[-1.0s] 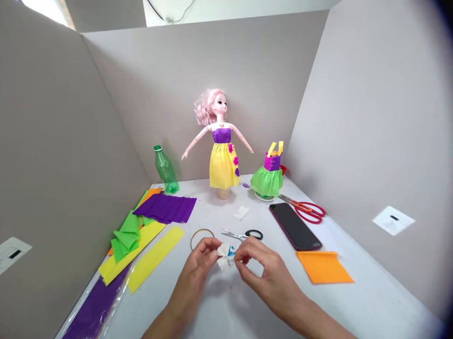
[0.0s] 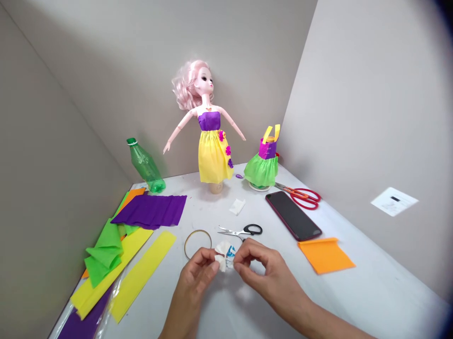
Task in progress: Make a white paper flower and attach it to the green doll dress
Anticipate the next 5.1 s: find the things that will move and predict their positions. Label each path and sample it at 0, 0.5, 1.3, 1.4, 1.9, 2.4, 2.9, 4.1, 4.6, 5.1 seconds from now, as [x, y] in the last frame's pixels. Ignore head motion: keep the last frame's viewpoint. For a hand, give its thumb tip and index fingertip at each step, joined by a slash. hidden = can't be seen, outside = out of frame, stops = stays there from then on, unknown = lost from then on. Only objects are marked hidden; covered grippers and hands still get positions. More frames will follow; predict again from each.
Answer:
left hand: [219, 257]/[220, 263] [230, 265]/[221, 249] [228, 263]/[218, 250] [229, 263]/[218, 250] [218, 259]/[206, 248] [219, 269]/[224, 268] [217, 268]/[223, 268] stops
right hand: [239, 265]/[237, 272] [236, 264]/[235, 272] [231, 265]/[230, 271] [231, 265]/[232, 273] [230, 260]/[233, 265] [229, 266]/[231, 272] stops

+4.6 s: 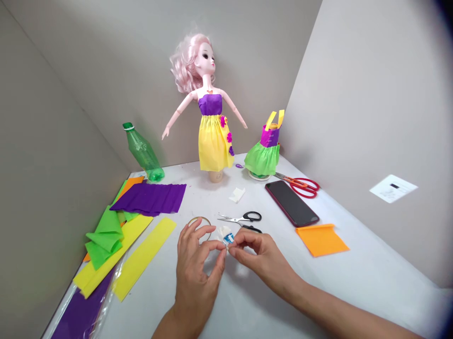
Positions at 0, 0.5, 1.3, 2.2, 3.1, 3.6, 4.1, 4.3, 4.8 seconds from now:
white pleated paper flower with blue print: [224, 237] [223, 239] [224, 239] [223, 241] [219, 251] [219, 249] [223, 242] stops
left hand: [217, 249]/[223, 250] [217, 250]/[222, 253] [217, 249]/[222, 253] [198, 236]/[197, 243] [212, 239]/[212, 230] [185, 230]/[181, 241] [193, 232]/[198, 245] [202, 236]/[208, 252] [207, 240]/[211, 256]
right hand: [231, 249]/[231, 256] [229, 249]/[231, 254] [230, 250]/[230, 254] [230, 249]/[230, 252] [226, 259]/[228, 261] [226, 258]/[229, 261] [230, 250]/[233, 252] stops

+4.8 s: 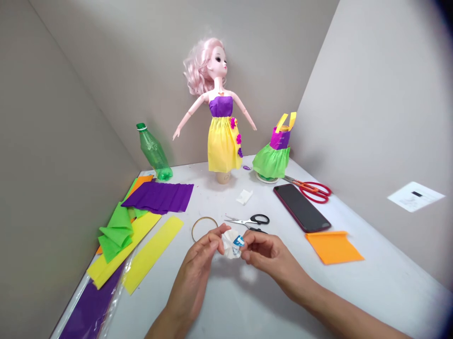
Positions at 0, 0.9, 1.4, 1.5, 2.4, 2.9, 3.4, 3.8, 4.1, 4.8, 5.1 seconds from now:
white pleated paper flower with blue print: [233, 243] [233, 244] [233, 244] [233, 244] [233, 243] [233, 242] [213, 241] [210, 303] [240, 276] [258, 283] [259, 286]
left hand: [216, 240]/[220, 256] [222, 240]/[224, 254] [217, 237]/[221, 250] [216, 236]/[222, 250] [218, 235]/[220, 253] [223, 239]/[217, 221] [209, 236]/[214, 221] [224, 274]/[245, 247] [237, 259]/[245, 256] [238, 271]/[273, 282] [241, 272]/[279, 287]
right hand: [240, 252]/[243, 256] [240, 252]/[243, 256] [241, 252]/[243, 255] [241, 253]/[243, 255] [241, 252]/[243, 255] [241, 249]/[244, 253] [243, 255]/[240, 251] [249, 247]/[249, 253] [250, 244]/[249, 249] [269, 284]/[262, 286] [273, 287]/[269, 292]

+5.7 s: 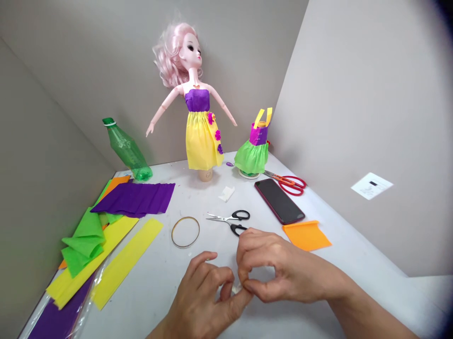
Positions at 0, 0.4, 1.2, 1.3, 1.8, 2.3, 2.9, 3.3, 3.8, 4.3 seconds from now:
white pleated paper flower with blue print: [236, 289] [239, 290] [218, 258] [218, 259] [215, 256] [217, 257] [217, 262] stops
left hand: [241, 279]/[247, 286] [229, 277]/[255, 291] [207, 248]/[198, 227] [207, 249]/[198, 226] [210, 249]/[203, 230] [212, 251]/[206, 230] stops
right hand: [249, 283]/[247, 291] [243, 281]/[242, 286] [230, 242]/[226, 251] [228, 248]/[222, 256] [224, 261]/[211, 262] [225, 259]/[213, 261] [222, 262]/[213, 264] [224, 263]/[211, 261] [233, 252]/[217, 251] [229, 261]/[212, 257]

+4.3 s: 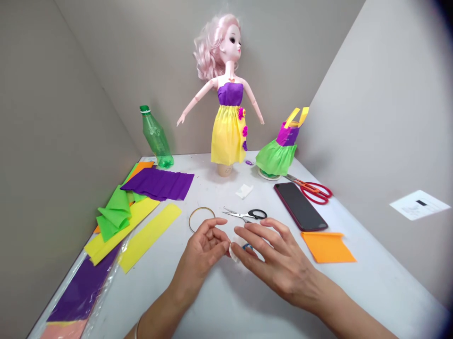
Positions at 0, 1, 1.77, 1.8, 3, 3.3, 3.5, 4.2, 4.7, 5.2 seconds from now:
right hand: [251, 253]/[233, 247] [253, 255]/[232, 245] [250, 250]/[232, 243] [250, 250]/[233, 242] [251, 251]/[234, 247] [259, 224]/[252, 225] [247, 232]/[242, 233] [246, 240]/[244, 241] [244, 246]/[245, 244] [244, 240]/[242, 231]

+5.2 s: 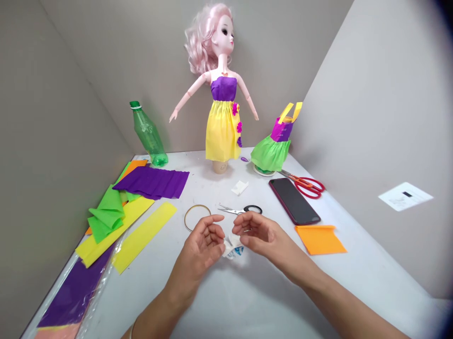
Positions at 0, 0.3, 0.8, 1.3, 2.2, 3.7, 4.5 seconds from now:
white pleated paper flower with blue print: [233, 247] [238, 249] [240, 255] [239, 254] [235, 247] [232, 247] [230, 254]
left hand: [229, 242]/[223, 219] [236, 246]/[228, 223] [237, 248]/[229, 224] [232, 245]/[230, 225] [226, 243]/[226, 223] [224, 240]/[225, 228] [231, 244]/[227, 248]
right hand: [239, 236]/[237, 227] [236, 252]/[230, 238] [237, 251]/[232, 239] [236, 246]/[237, 236] [242, 232]/[239, 231] [242, 241]/[240, 241] [236, 248]/[237, 253]

